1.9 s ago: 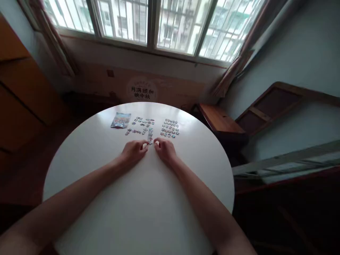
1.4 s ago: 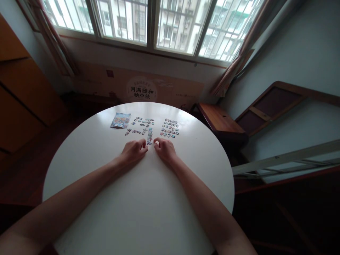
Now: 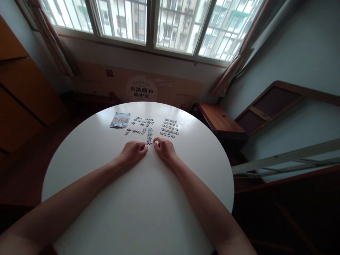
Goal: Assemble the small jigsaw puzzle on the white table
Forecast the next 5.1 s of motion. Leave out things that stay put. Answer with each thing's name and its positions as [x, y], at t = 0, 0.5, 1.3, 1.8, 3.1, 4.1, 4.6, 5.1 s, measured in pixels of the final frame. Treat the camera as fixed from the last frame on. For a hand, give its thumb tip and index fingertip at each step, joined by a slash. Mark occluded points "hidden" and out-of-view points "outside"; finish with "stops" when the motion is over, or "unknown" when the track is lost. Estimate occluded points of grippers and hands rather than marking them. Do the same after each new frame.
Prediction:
small blue jigsaw piece: [133, 123] [133, 123] [133, 123] [133, 123] [135, 123] [148, 141] [149, 142] [149, 145]
left hand: [147, 147]/[142, 153] [147, 147]/[142, 153] [135, 128]/[133, 132] [129, 124]/[133, 122] [135, 125]/[135, 123] [150, 140]/[147, 140] [147, 143]/[147, 141] [146, 146]/[147, 145]

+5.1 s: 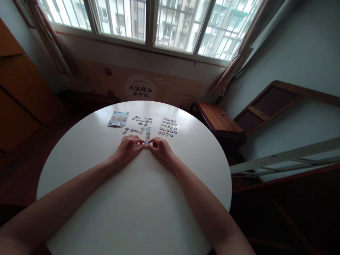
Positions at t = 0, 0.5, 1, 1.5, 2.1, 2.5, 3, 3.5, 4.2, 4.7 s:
left hand: [144, 145]/[145, 144] [143, 145]/[144, 146] [145, 145]/[145, 144] [143, 144]/[145, 143] [143, 145]/[144, 145] [143, 144]/[145, 144] [143, 145]/[146, 144] [143, 145]/[146, 144] [141, 141]/[140, 132] [139, 140]/[140, 137]

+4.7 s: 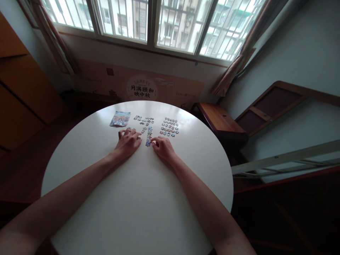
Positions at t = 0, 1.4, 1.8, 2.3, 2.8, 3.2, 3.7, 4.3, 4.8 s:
small blue-purple jigsaw piece: [138, 133] [145, 138] [148, 141] [147, 142] [148, 144] [148, 147] stops
left hand: [141, 139]/[142, 137] [147, 140]/[146, 139] [148, 142]/[145, 141] [148, 141]/[144, 140] [145, 139]/[143, 140] [147, 148]/[146, 146] stops
right hand: [153, 143]/[150, 142] [151, 141]/[150, 140] [147, 145]/[149, 143] [148, 144]/[148, 144] [150, 144]/[149, 146] [149, 149]/[150, 150] [150, 148]/[150, 150] stops

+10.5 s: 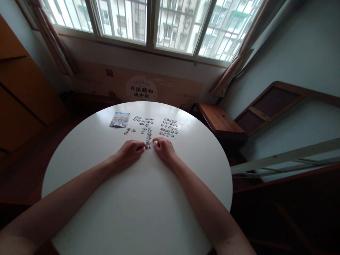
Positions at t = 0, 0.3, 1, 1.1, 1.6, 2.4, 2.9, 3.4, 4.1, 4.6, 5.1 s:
small dark jigsaw piece: [137, 117] [137, 117] [137, 117] [137, 117] [137, 117] [133, 118] [131, 118] [134, 119] [147, 140] [147, 143] [150, 145]
left hand: [143, 148]/[147, 149] [143, 148]/[147, 150] [142, 142]/[145, 141] [141, 136]/[145, 135] [131, 119]/[134, 116] [131, 119]/[132, 120] [130, 121]/[131, 119] [134, 120]/[133, 120] [149, 142]/[146, 140] [149, 146]/[147, 144] [147, 149]/[149, 148]
right hand: [155, 143]/[153, 142] [155, 143]/[152, 142] [155, 143]/[152, 141] [154, 143]/[152, 141] [154, 143]/[152, 141] [153, 143]/[151, 142] [153, 143]/[151, 142] [153, 142]/[151, 142] [150, 142]/[146, 140] [148, 144]/[145, 142] [152, 144]/[149, 144]

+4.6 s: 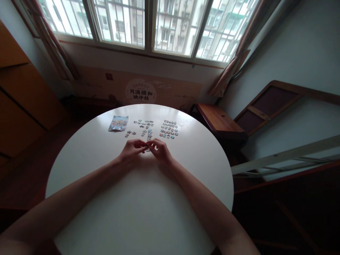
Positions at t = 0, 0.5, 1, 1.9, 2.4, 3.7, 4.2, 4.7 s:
left hand: [149, 148]/[148, 146] [147, 151]/[149, 150] stops
right hand: [149, 146]/[145, 144] [153, 146]/[150, 146] [152, 148]/[149, 148] [153, 146]/[150, 146] [163, 142]/[161, 141] stops

